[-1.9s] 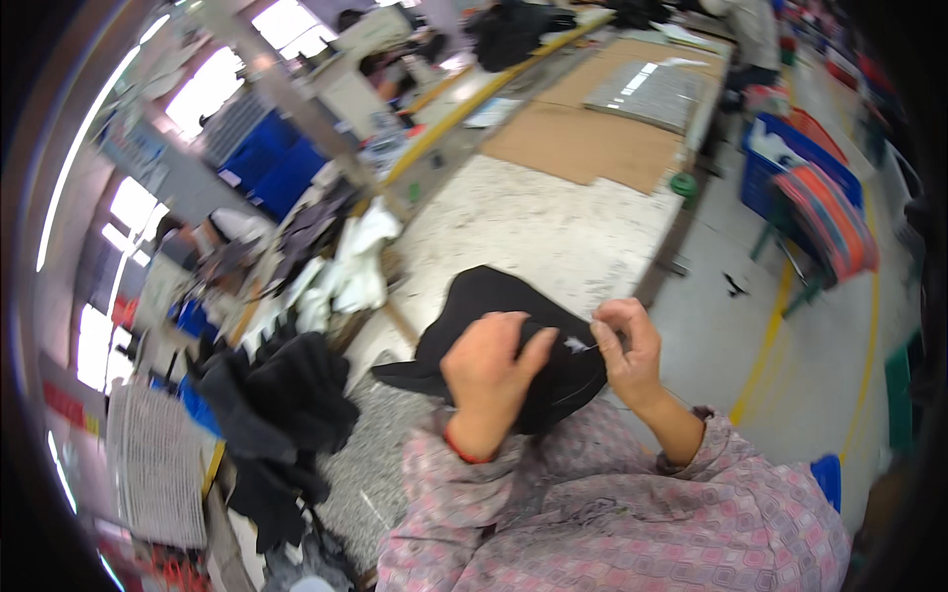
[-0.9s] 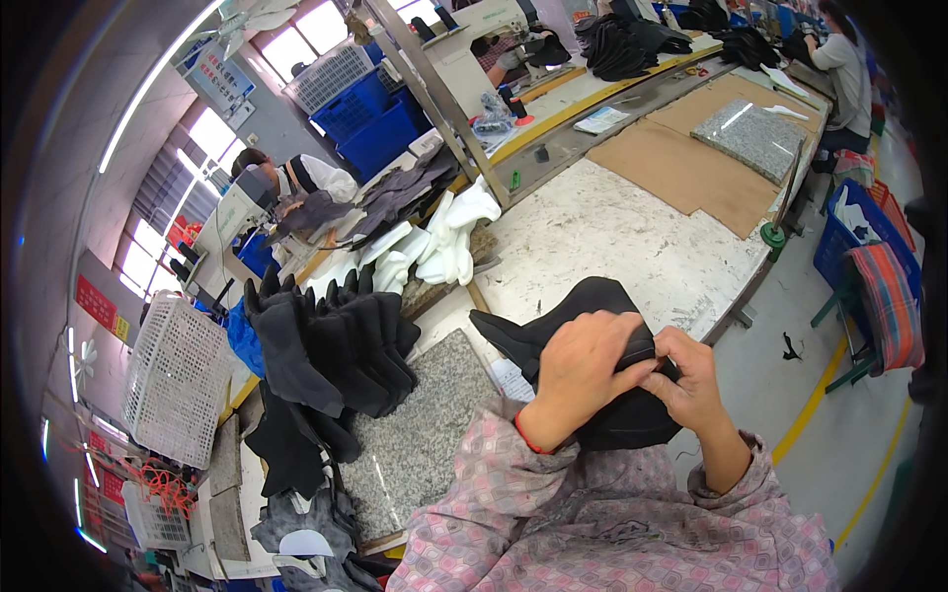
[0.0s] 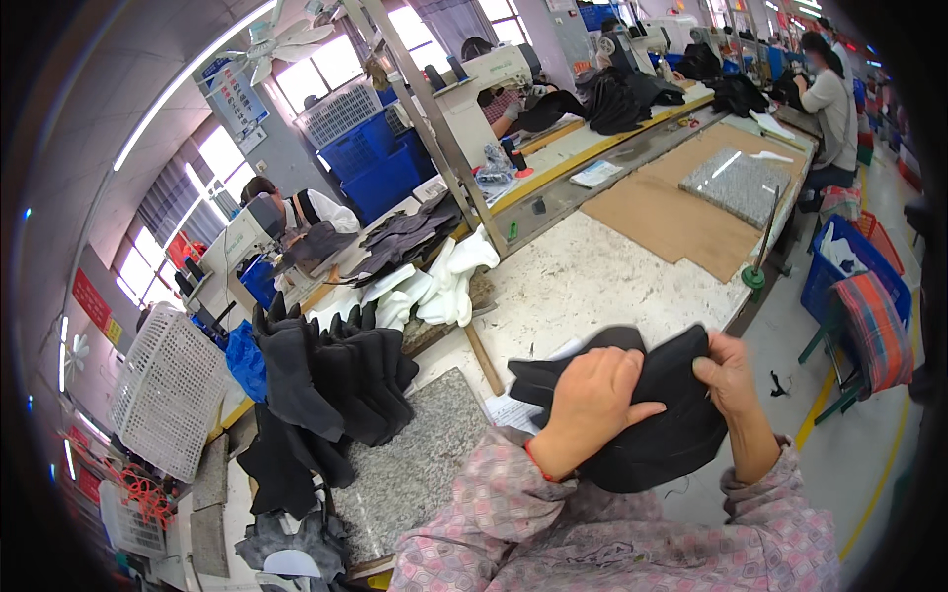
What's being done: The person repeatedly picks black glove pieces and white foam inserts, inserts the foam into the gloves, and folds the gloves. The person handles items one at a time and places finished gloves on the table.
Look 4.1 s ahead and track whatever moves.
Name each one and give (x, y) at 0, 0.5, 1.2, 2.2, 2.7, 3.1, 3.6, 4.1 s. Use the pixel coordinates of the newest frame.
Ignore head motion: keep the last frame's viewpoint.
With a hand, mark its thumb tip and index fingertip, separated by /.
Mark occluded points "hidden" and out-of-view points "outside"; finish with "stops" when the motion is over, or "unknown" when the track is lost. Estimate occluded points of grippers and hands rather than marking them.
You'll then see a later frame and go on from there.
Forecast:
black layered fabric piece: (644, 407) (612, 387) (625, 411) (648, 411) (616, 438) (614, 436) (588, 417) (599, 428)
left hand: (655, 408)/(638, 355) (644, 406)/(625, 367) (644, 389)/(612, 377) (618, 400)/(618, 362) (617, 398)/(614, 363) (599, 381)/(586, 326) (553, 413)/(532, 370) (549, 400)/(538, 355)
right hand: (690, 360)/(681, 350) (573, 354)/(587, 360) (564, 353)/(578, 355) (684, 283)/(678, 267) (620, 373)/(610, 345) (631, 407)/(624, 359) (632, 395)/(621, 365) (620, 403)/(604, 372)

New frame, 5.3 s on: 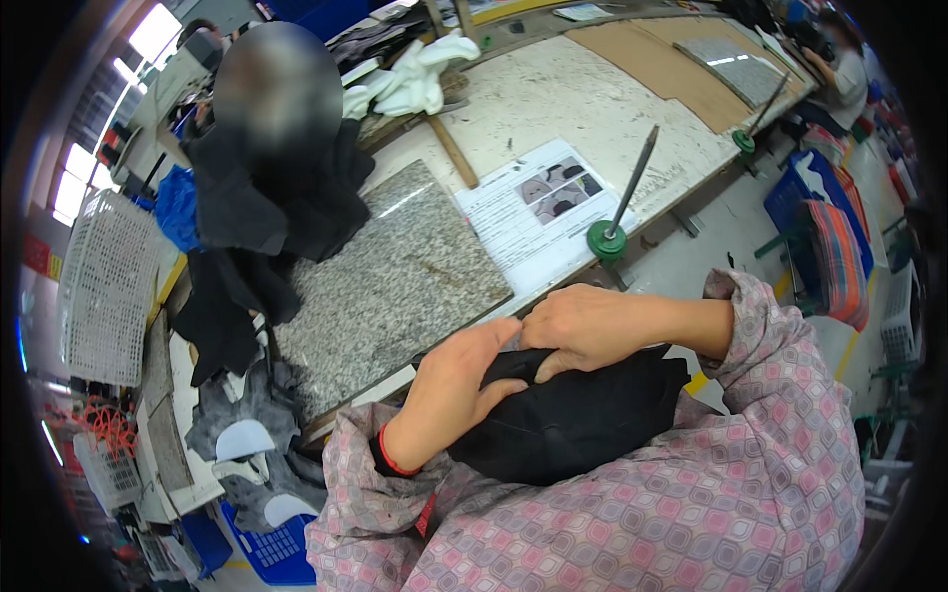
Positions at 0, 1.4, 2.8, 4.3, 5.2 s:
black layered fabric piece: (555, 417) (356, 203) (388, 217) (441, 322) (462, 334)
left hand: (514, 383)/(507, 325) (325, 281)/(305, 245) (401, 308)/(370, 281) (424, 330)/(409, 307) (426, 315)/(415, 302)
right hand: (546, 383)/(541, 352) (459, 229)/(467, 151) (477, 261)/(466, 259) (429, 251)/(419, 224) (446, 276)/(456, 264)

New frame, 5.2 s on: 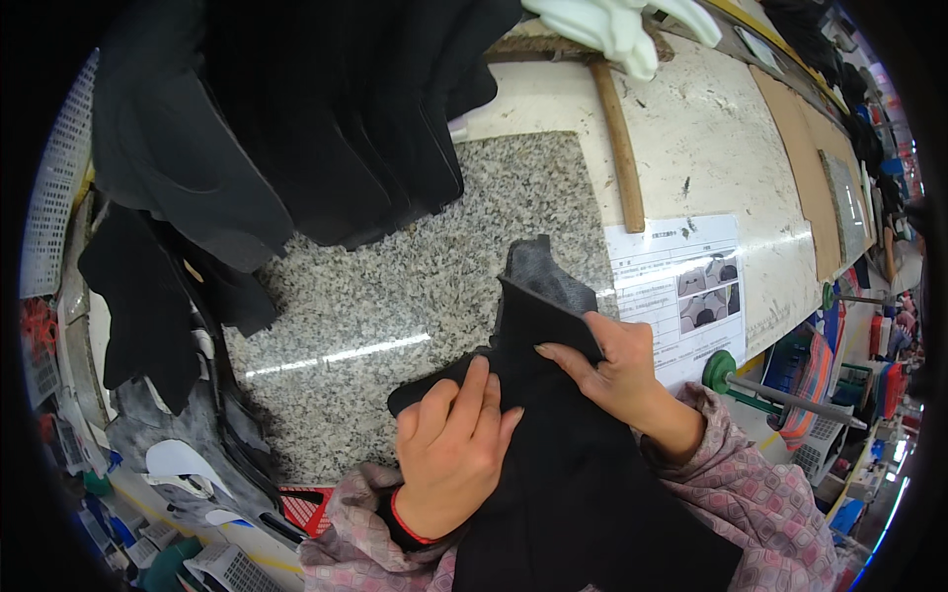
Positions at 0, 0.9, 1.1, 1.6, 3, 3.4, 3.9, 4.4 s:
black layered fabric piece: (563, 474) (566, 447) (565, 441) (562, 440) (561, 457) (557, 446) (552, 456) (547, 454)
left hand: (503, 406)/(492, 382) (501, 384)/(511, 356) (503, 386)/(514, 353) (501, 385)/(512, 352) (514, 360)/(522, 326) (521, 363)/(531, 328) (528, 351)/(529, 318) (533, 364)/(525, 316)
right hand: (544, 349)/(568, 342) (588, 320)/(608, 339) (585, 313)/(602, 335) (578, 310)/(598, 330) (554, 265)/(572, 250) (536, 266)/(566, 254) (591, 361)/(607, 375) (601, 359)/(618, 362)

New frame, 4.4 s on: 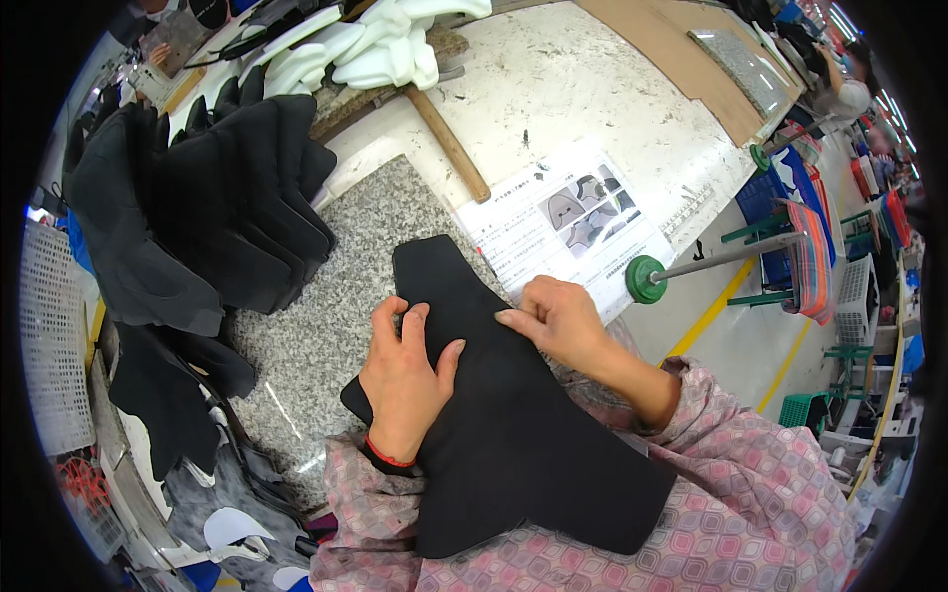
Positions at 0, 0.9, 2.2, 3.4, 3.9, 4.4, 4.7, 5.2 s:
black layered fabric piece: (496, 414) (502, 423) (414, 396) (444, 426) (427, 373) (331, 312) (338, 302) (341, 295)
left hand: (451, 343)/(420, 306) (397, 339)/(376, 306) (421, 462)/(412, 467) (427, 455)/(398, 459) (448, 450)/(450, 443) (429, 398)/(428, 381) (428, 407)/(423, 384) (432, 406)/(431, 388)
right hand: (510, 315)/(530, 312) (418, 333)/(401, 254) (561, 360)/(474, 365) (512, 433)/(460, 441) (512, 442)/(510, 432) (514, 371)/(492, 364) (508, 333)/(502, 303) (505, 336)/(494, 304)

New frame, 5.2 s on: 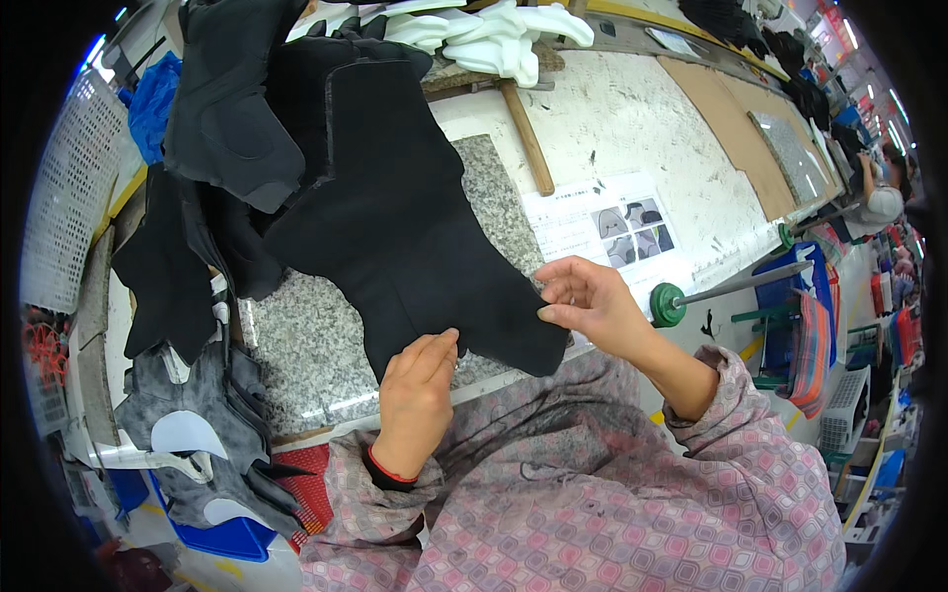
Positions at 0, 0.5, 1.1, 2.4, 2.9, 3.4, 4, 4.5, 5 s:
black layered fabric piece: (400, 229) (407, 232) (397, 219) (381, 218) (381, 221) (467, 330) (612, 509) (548, 327) (546, 443)
left hand: (447, 364)/(453, 345) (450, 364)/(454, 346) (478, 345)/(464, 287) (499, 331)/(464, 274) (465, 333)/(441, 279) (463, 394)/(475, 366) (561, 535)/(473, 393) (437, 392)/(435, 304) (536, 442)/(475, 424)
right hand: (538, 313)/(536, 282) (495, 268)/(494, 239) (486, 269)/(486, 235) (512, 289)/(510, 244) (450, 275)/(462, 213) (618, 392)/(601, 308) (830, 431)/(823, 360) (743, 107)/(719, 89) (512, 283)/(510, 276)

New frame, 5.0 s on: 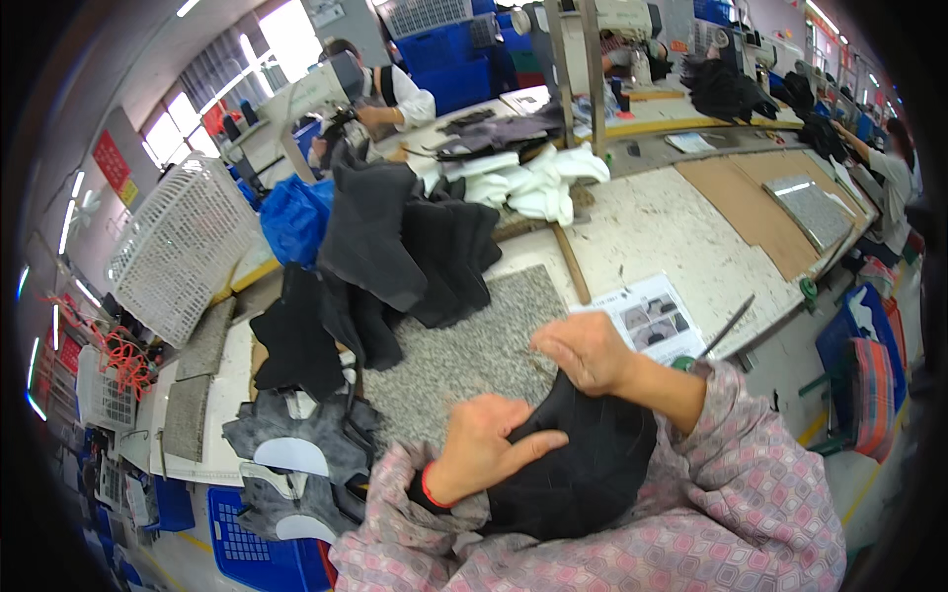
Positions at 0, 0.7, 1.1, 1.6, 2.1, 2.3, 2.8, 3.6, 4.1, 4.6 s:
black layered fabric piece: (570, 459) (329, 234) (371, 231) (363, 244) (363, 256) stops
gray fabric piece with white patch: (296, 508) (296, 508) (296, 508) (296, 508) (296, 508) (296, 508) (296, 508) (311, 520) (319, 533) (356, 554)
left hand: (554, 440)/(517, 428) (242, 239)/(219, 214) (320, 234)/(312, 221) (297, 236)/(301, 234) (232, 280)/(219, 285) (175, 337)/(157, 326) (312, 496)/(289, 481) (312, 532)/(308, 523) (343, 546)/(334, 534) (388, 585)/(377, 578)
right hand: (534, 341)/(536, 340) (308, 156)/(335, 149) (416, 159)/(431, 126) (403, 401)/(406, 386) (500, 588)/(498, 573) outside (421, 493)/(424, 486) (308, 478)/(299, 468) (321, 484)/(306, 472) (322, 478)/(307, 470)

